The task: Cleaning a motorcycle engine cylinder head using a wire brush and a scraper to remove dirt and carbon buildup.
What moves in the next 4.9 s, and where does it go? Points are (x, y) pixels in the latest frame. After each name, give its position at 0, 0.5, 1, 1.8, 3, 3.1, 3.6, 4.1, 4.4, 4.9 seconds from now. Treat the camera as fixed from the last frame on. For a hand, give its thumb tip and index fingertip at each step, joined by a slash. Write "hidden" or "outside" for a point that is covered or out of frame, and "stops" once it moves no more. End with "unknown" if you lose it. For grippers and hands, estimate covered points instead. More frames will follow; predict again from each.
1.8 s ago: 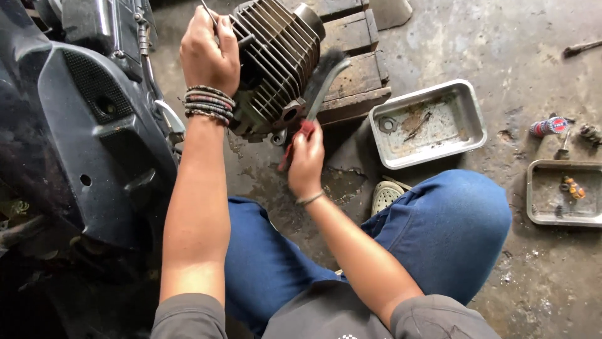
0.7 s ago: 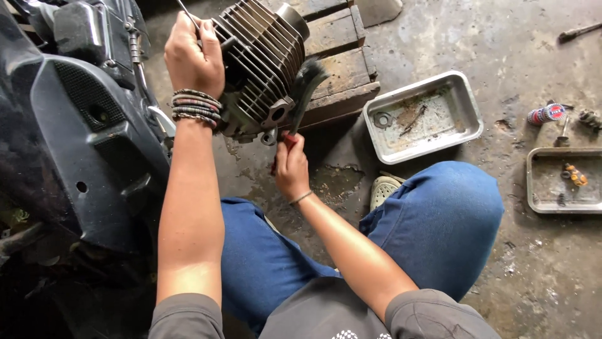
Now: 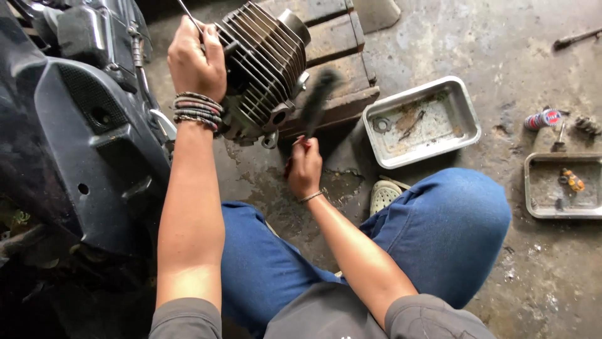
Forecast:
red-handled wire brush: (311, 122) (297, 137) (297, 134) (311, 116) (303, 107) (300, 118) (299, 116) (303, 111) (312, 126) (303, 133)
finned engine cylinder head: (254, 73) (254, 72) (254, 72) (259, 88) (253, 77) stops
thin metal scraper: (195, 23) (193, 18) (192, 18) (196, 23) (188, 15) (188, 12) (188, 17) stops
left hand: (206, 27)/(212, 34) (206, 25)/(210, 34) (206, 25)/(211, 32) (218, 44)/(220, 47) (206, 28)/(209, 40) stops
right hand: (299, 146)/(295, 147) (287, 163)/(286, 161) (286, 161)/(286, 157) (299, 140)/(294, 142) (286, 130)/(282, 130) (284, 143)/(284, 141) (283, 139)/(283, 135) (285, 134)/(282, 133) (300, 144)/(295, 149) (292, 153)/(289, 156)

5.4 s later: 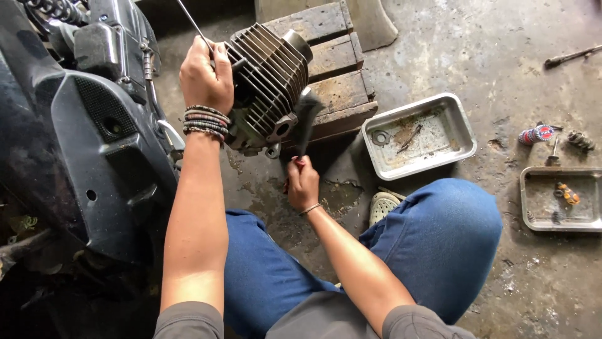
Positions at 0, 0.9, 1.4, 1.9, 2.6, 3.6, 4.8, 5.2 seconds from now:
red-handled wire brush: (304, 141) (303, 125) (312, 116) (319, 111) (316, 118) (295, 143) (297, 141) (299, 130)
finned engine cylinder head: (258, 89) (260, 88) (262, 87) (265, 86) (261, 89) (253, 85) stops
thin metal scraper: (200, 33) (202, 32) (204, 30) (210, 31) (208, 33) (231, 27) (227, 29) (234, 30)
left hand: (216, 45)/(220, 55) (218, 44)/(222, 55) (221, 42)/(223, 54) (225, 42)/(227, 53) (221, 42)/(225, 51) (241, 46)/(244, 59) (235, 42)/(242, 54) (242, 43)/(246, 52)
right hand: (292, 165)/(290, 165) (288, 145)/(283, 145) (296, 134)/(291, 138) (305, 130)/(300, 129) (302, 134)/(297, 136) (282, 164)/(281, 165) (283, 162)/(281, 160) (283, 150)/(277, 152)

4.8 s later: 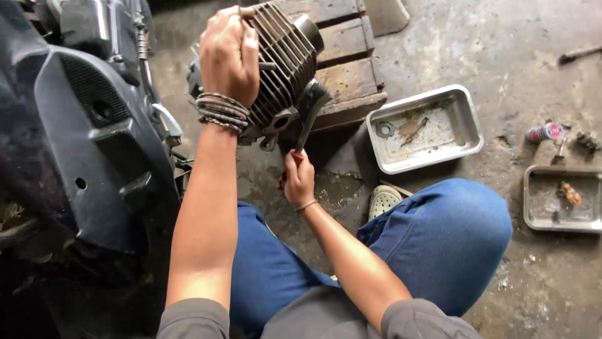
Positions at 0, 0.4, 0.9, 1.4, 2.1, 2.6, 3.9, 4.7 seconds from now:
red-handled wire brush: (304, 135) (307, 124) (322, 106) (337, 100) (324, 111) (317, 115) (300, 148) (331, 127)
left hand: (248, 29)/(255, 42) (256, 31)/(259, 40) (259, 32)/(259, 45) (262, 33)/(263, 43) (258, 34)/(260, 41) stops
right hand: (289, 157)/(287, 154) (290, 144)/(284, 146) (312, 120)/(300, 127) (327, 110)/(317, 118) (316, 123)/(306, 136) (307, 128)/(296, 141) (285, 168)/(285, 165) (317, 136)/(308, 142)

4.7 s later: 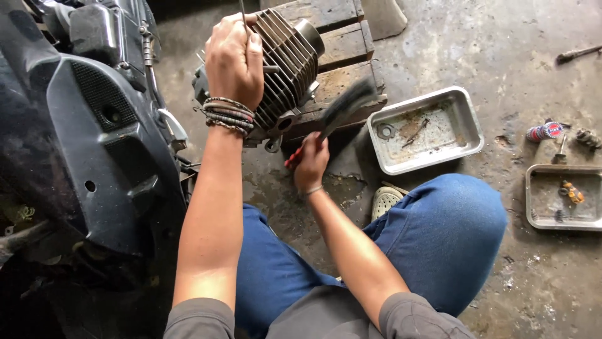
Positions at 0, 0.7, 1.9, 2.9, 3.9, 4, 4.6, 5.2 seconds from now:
red-handled wire brush: (328, 127) (318, 111) (315, 112) (319, 133) (295, 142) (301, 144) stops
left hand: (253, 35)/(257, 47) (257, 32)/(259, 47) (258, 34)/(261, 40) (258, 36)/(261, 47) (256, 33)/(259, 46) (256, 32)/(259, 45) (255, 33)/(260, 41) (255, 35)/(261, 35)
right hand: (314, 136)/(306, 142) (306, 128)/(301, 127) (298, 128)/(294, 128) (300, 145)/(300, 147) (279, 163)/(281, 163) (287, 162)/(287, 164) stops

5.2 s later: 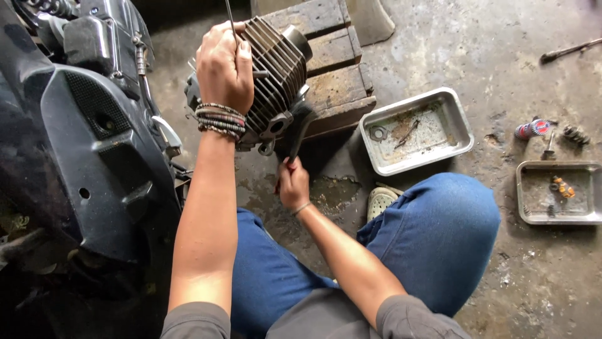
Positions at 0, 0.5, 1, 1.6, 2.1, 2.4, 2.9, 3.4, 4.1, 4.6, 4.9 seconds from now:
red-handled wire brush: (296, 145) (290, 144) (297, 127) (295, 132) (304, 114) (314, 133) (300, 136) (294, 142) (295, 140) (298, 136) (325, 114)
thin metal scraper: (231, 23) (234, 26) (233, 26) (232, 29) (234, 28) (232, 29) (235, 31) (234, 30) (228, 26) (236, 26) (243, 27)
left hand: (242, 43)/(249, 43) (242, 42)/(246, 58) (241, 40)/(247, 47) (240, 40)/(242, 57) (242, 41)/(246, 55) (240, 42)/(248, 49) (242, 41)/(245, 47) (242, 45)/(245, 32) (237, 41)/(240, 55) (245, 42)/(248, 41) (250, 43)/(252, 40)
right hand: (282, 166)/(282, 168) (275, 163)/(274, 163) (280, 146)/(276, 150) (278, 151)/(275, 161) (289, 129)/(281, 133) (298, 149)/(294, 152) (285, 158)/(284, 159) (278, 161)/(277, 165) (282, 160)/(281, 162) (280, 155)/(279, 162) (309, 126)/(304, 126)

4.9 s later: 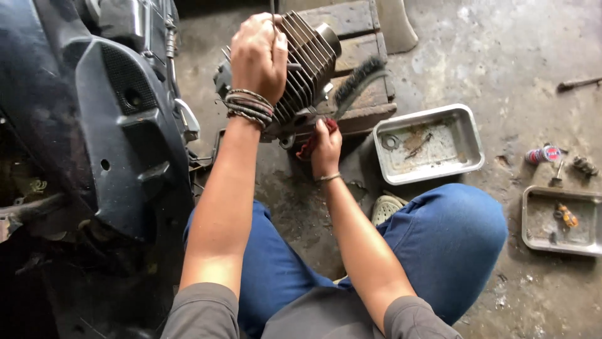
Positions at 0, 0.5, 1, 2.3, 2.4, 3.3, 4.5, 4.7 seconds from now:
red-handled wire brush: (340, 113) (330, 131) (307, 140) (325, 122) (346, 113) (341, 111) (333, 128) (321, 114)
thin metal scraper: (274, 17) (266, 16) (262, 13) (263, 11) (264, 14) (270, 14) stops
left hand: (279, 33)/(280, 31) (273, 33)/(277, 39) (270, 34)/(269, 48) (271, 33)/(271, 45) (271, 34)/(274, 37) (277, 37)/(280, 34) (275, 35)/(278, 36) (277, 30)/(279, 29)
right hand: (323, 123)/(318, 122) (311, 143)/(309, 143) (289, 161)/(290, 164) (309, 141)/(305, 145) (331, 123)/(321, 132) (324, 123)/(321, 129) (307, 141)/(307, 144) (298, 130)/(293, 133)

